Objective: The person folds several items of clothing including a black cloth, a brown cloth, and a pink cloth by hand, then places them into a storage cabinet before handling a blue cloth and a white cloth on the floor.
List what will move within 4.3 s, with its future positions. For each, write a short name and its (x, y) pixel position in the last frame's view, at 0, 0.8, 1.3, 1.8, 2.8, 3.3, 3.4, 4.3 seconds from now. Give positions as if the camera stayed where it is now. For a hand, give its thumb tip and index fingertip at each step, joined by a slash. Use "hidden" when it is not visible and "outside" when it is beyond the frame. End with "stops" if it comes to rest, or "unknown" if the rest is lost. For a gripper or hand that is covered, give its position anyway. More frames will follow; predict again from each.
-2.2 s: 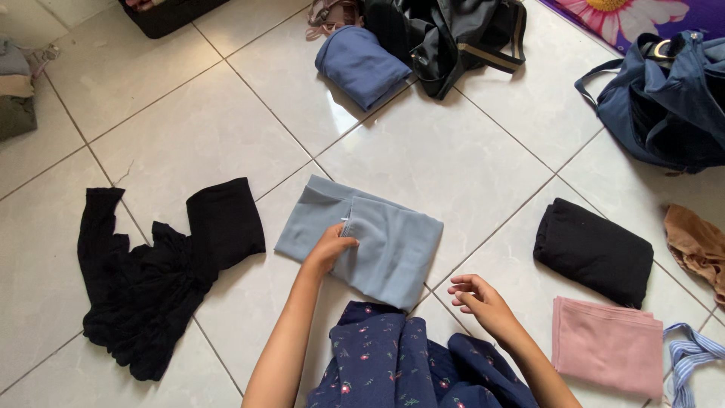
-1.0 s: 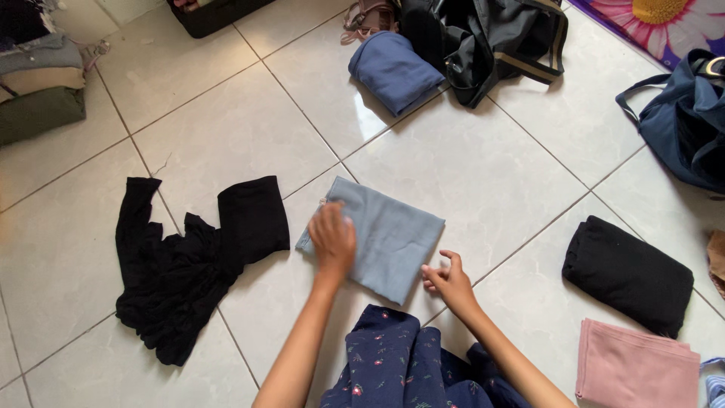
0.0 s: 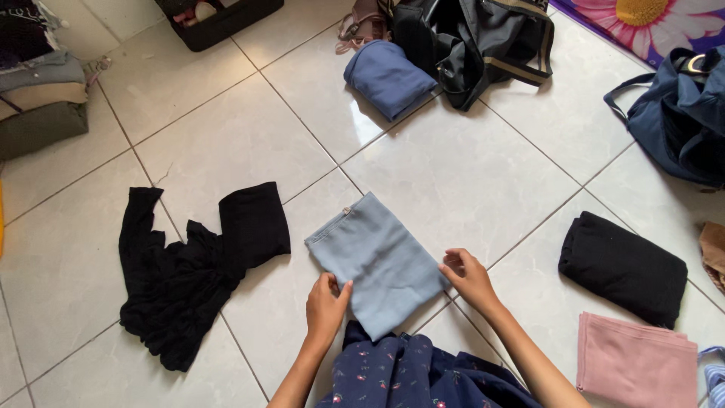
light blue cloth: (377, 263) (390, 270) (431, 275) (448, 260) (476, 244) (471, 278) (472, 278) (403, 263)
left hand: (351, 283)/(337, 286) (372, 264)/(383, 266) (393, 264)/(424, 261) (437, 180)/(433, 204) (429, 273)/(424, 279) (430, 306)/(428, 304) (431, 299)/(426, 296) (301, 298)/(310, 294)
right hand: (439, 266)/(448, 254) (433, 287)/(439, 291) (484, 293)/(460, 267) (522, 208)/(507, 211) (496, 327)/(495, 310) (491, 364)/(488, 340) (495, 366)/(490, 347) (441, 355)/(418, 344)

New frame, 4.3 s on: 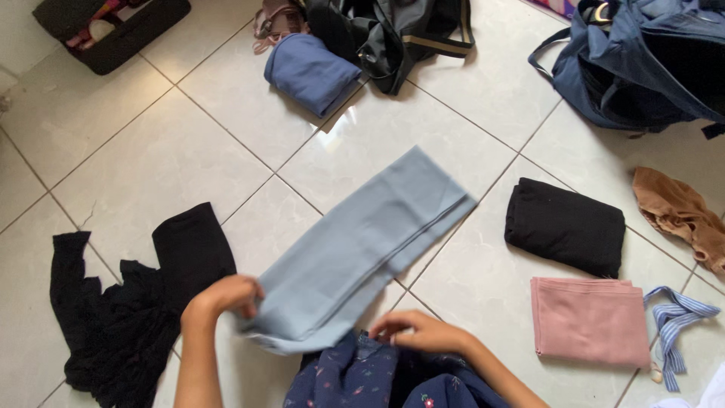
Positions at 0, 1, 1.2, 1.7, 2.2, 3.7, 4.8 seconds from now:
light blue cloth: (357, 252) (400, 252) (407, 256) (398, 261) (371, 274) (372, 274) (372, 281)
folded pink cloth: (589, 322) (589, 322) (605, 346) (598, 343) stops
left hand: (252, 307)/(263, 300) (336, 284)/(352, 254) (332, 275)/(348, 255) (291, 285)/(295, 279) (253, 298)/(258, 291) (360, 310)/(370, 304) (309, 265)/(290, 242)
right hand: (398, 341)/(374, 334) (503, 283)/(514, 261) (506, 294)/(522, 275) (509, 293)/(510, 277) (481, 299)/(477, 289) (459, 304)/(456, 293) (457, 267)/(472, 243)

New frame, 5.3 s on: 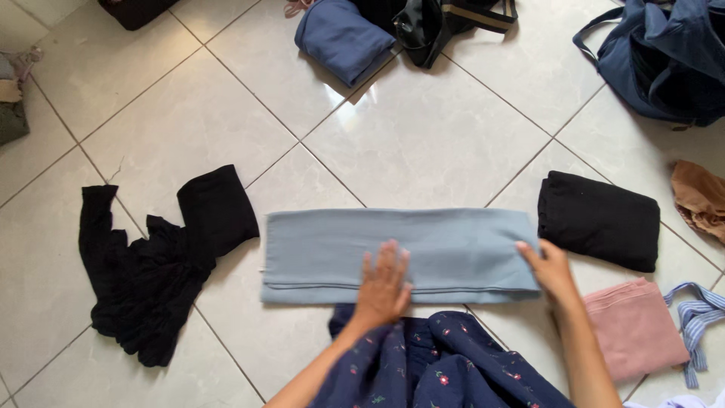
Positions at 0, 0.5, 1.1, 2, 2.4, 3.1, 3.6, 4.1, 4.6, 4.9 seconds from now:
light blue cloth: (400, 255) (397, 263) (383, 263) (385, 259) (385, 258) (392, 258) (454, 266) (416, 261) (413, 259) (409, 253)
left hand: (409, 284)/(403, 249) (359, 243)/(392, 239) (373, 245)/(375, 245) (363, 234)/(363, 231) (369, 241)/(364, 239) (423, 272)/(410, 236) (383, 269)/(382, 253) (382, 242)/(388, 260) (382, 236)/(377, 251) (380, 228)/(375, 217)
right hand: (519, 244)/(518, 247) (437, 265)/(442, 235) (460, 296)/(453, 287) (424, 269)/(429, 239) (426, 248)/(433, 218) (449, 267)/(454, 251) (496, 267)/(513, 231) (387, 273)/(392, 239) (398, 267)/(396, 241) (412, 255)/(415, 225)

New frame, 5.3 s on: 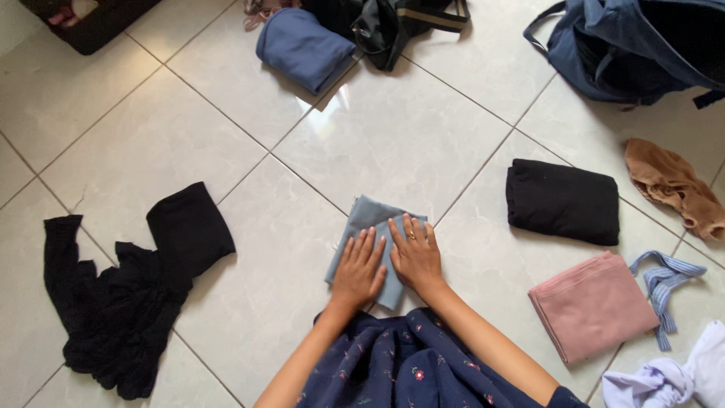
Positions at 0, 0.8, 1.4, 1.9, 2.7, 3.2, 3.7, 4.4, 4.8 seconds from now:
light blue cloth: (377, 249) (410, 252) (564, 203) (546, 207) (508, 186) stops
folded pink cloth: (594, 307) (594, 307) (594, 307) (594, 307) (564, 311) (491, 283) (478, 254) (623, 208) (587, 204)
left hand: (387, 264)/(380, 233) (392, 225)/(389, 234) (544, 175)/(539, 174) (525, 201)/(525, 202) (494, 274)/(491, 281) (438, 266)/(431, 257) (459, 253)/(470, 244) (565, 177)/(563, 179) (545, 194)/(524, 185)
right hand: (393, 248)/(391, 219) (439, 267)/(453, 263) (622, 208)/(635, 201) (609, 216)/(618, 211) (576, 292)/(604, 288) (507, 279)/(525, 268) (475, 301)/(481, 263) (672, 221)/(667, 206) (626, 240)/(630, 236)

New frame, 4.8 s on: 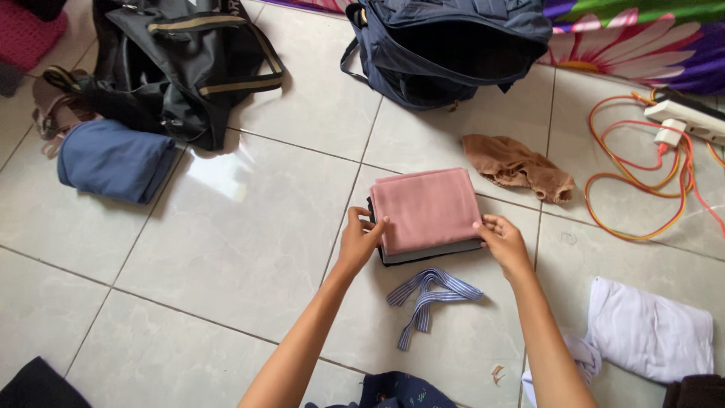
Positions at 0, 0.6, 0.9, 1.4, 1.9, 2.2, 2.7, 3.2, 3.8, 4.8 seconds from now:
folded white cloth: (651, 329) (651, 329) (651, 329) (651, 329) (636, 317) (575, 300) (384, 339) (244, 387) (199, 355) (239, 343)
left hand: (387, 218)/(370, 213) (385, 216)/(373, 208) (381, 203)/(370, 189) (422, 233)/(409, 202) (441, 292)/(423, 271) (466, 299)/(468, 307) (306, 326)/(320, 310) (286, 395)/(293, 374) (177, 336)/(180, 317) (219, 382)/(210, 381)
right hand: (475, 224)/(479, 218) (483, 212)/(487, 212) (475, 207)/(483, 200) (499, 235)/(502, 223) (611, 316)/(627, 346) (564, 309)/(567, 294) (419, 333)/(415, 260) outside (267, 400)/outside (291, 341)/(290, 324)

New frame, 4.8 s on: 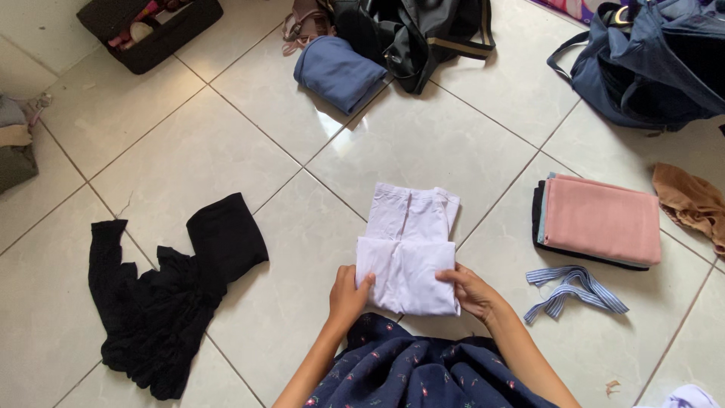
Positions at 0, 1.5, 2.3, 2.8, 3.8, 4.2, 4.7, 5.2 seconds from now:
folded white cloth: (409, 252) (415, 251) (414, 253) (417, 252) (401, 235) (410, 240) (483, 278) (526, 331)
small folded black cloth: (228, 236) (228, 236) (228, 236) (228, 236) (229, 224) (275, 234) (358, 241) (419, 250)
left hand: (372, 276)/(360, 273) (366, 239)/(365, 243) (364, 283)/(378, 252) (368, 261)/(370, 264) (242, 250)/(230, 223) (279, 252)/(274, 237) (321, 235)/(331, 229) (360, 242)/(394, 239)
right hand: (438, 274)/(432, 265) (452, 267)/(453, 258) (466, 287)/(445, 262) (464, 277)/(464, 268) (348, 278)/(340, 274) (366, 263)/(361, 246) (430, 280)/(442, 254) (434, 280)/(463, 229)

